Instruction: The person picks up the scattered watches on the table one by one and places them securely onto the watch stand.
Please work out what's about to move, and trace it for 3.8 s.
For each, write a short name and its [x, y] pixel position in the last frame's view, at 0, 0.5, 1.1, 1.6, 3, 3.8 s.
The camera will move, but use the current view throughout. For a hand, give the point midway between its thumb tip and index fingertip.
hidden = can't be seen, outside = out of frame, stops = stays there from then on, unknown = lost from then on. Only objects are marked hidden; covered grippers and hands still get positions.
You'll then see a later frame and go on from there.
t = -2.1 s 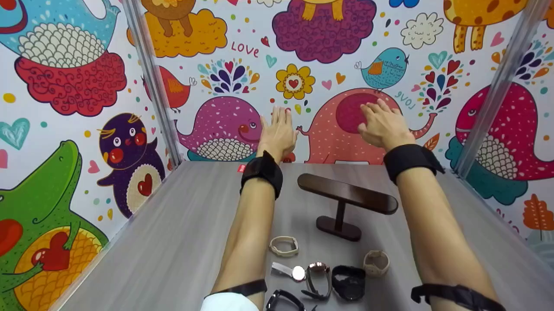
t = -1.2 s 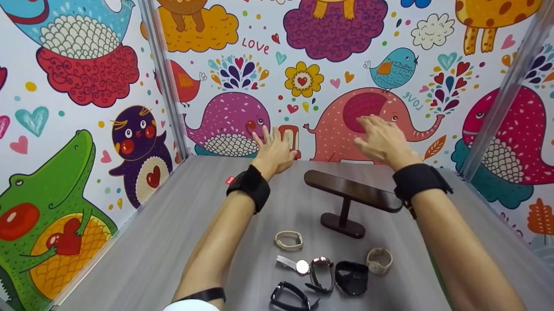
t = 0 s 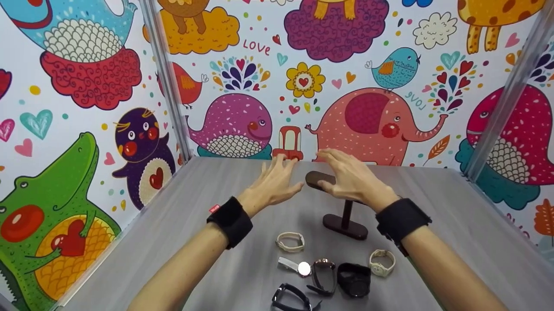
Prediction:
cream watch with small white dial: [291, 242] [291, 242] [291, 242] [291, 242] [292, 231] [296, 212]
left hand: [300, 176] [297, 190] [292, 212] [285, 238] [290, 241] [298, 221]
right hand: [318, 173] [305, 199] [304, 226] [303, 240] [299, 237] [297, 216]

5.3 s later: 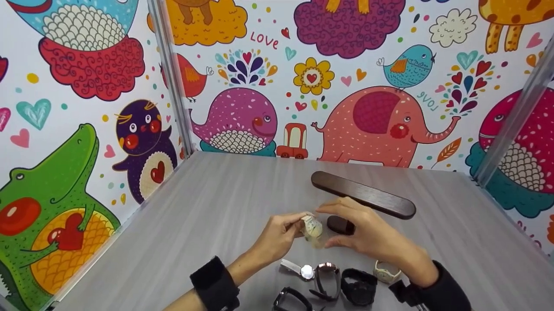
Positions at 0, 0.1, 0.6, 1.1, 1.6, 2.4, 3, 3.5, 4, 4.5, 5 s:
cream watch with small white dial: [313, 230] [312, 232] [318, 231] [326, 229] [337, 228] [423, 223] [417, 208] [410, 208] [405, 207] [398, 205] [388, 200]
left hand: [311, 223] [312, 224] [320, 223] [327, 220] [315, 198] [320, 180] [323, 185] [320, 190] stops
right hand: [319, 234] [317, 235] [312, 238] [319, 234] [332, 233] [413, 230] [411, 213] [401, 214] [398, 211] [391, 208] [381, 203]

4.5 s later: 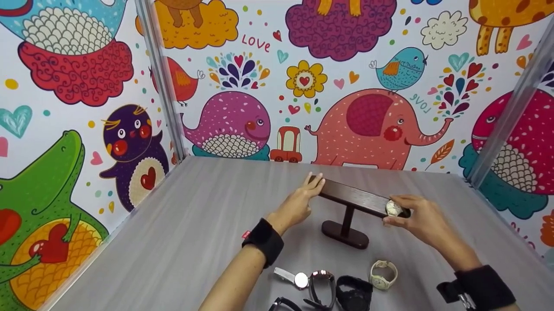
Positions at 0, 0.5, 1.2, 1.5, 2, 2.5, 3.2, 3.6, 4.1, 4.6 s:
cream watch with small white dial: [393, 209] [383, 205] [363, 199] stops
rose-gold watch with dark strap: [322, 286] [322, 286] [322, 286] [322, 286] [322, 286] [322, 286] [322, 286] [323, 285] [321, 281] [321, 267]
left hand: [315, 196] [315, 196] [315, 197] [315, 197] [318, 193] [329, 219] [321, 275] [314, 281] [313, 273] [318, 256]
right hand: [386, 213] [376, 208] [359, 202] [354, 201] [354, 200] [335, 216] [325, 279] [326, 283] [324, 278] [326, 264]

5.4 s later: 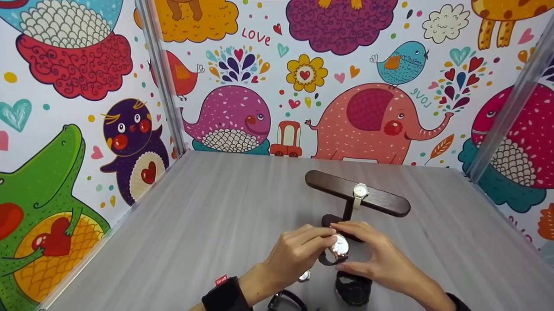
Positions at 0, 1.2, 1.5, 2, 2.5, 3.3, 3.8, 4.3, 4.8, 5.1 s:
rose-gold watch with dark strap: [338, 248] [337, 242] [337, 241] [335, 243] [335, 247] [354, 240] [375, 236] [397, 231] [418, 226] [421, 223]
left hand: [332, 243] [335, 245] [334, 246] [333, 248] [333, 250] [325, 239] [315, 225] [306, 210] [305, 198] [305, 187]
right hand: [332, 250] [335, 246] [336, 246] [337, 249] [337, 252] [355, 248] [376, 242] [399, 238] [418, 234] [422, 229]

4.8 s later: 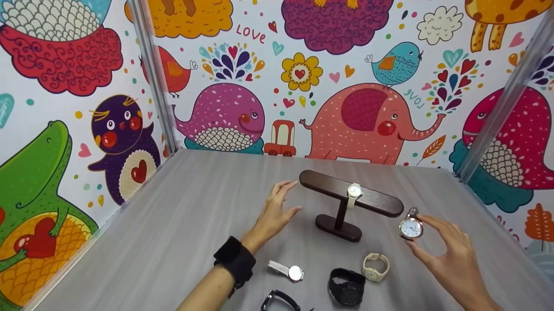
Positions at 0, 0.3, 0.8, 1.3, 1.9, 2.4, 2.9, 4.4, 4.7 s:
rose-gold watch with dark strap: [411, 226] [415, 223] [412, 212] [401, 206] [392, 203] [383, 203] [373, 199] stops
left hand: [299, 198] [300, 187] [308, 182] [313, 183] [313, 186] [312, 185] [312, 185] [325, 197] [338, 208]
right hand: [412, 234] [415, 230] [412, 219] [402, 212] [392, 211] [383, 209] [373, 205] [376, 213] [376, 221]

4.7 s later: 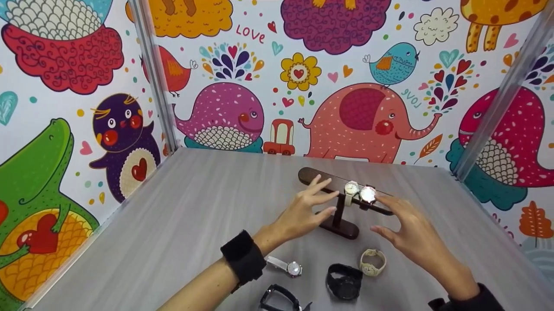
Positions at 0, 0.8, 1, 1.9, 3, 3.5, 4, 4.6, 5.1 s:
black watch with slim strap and round dark face: [280, 298] [280, 298] [280, 298] [285, 305] [280, 299] [287, 289] [304, 271] [314, 279] [321, 276]
left hand: [336, 205] [323, 257] [306, 275] [287, 302] [273, 295] [290, 276] [310, 266] [319, 287] [319, 277]
right hand: [372, 217] [335, 259] [320, 277] outside outside [307, 285] [314, 270] [315, 278] [318, 279]

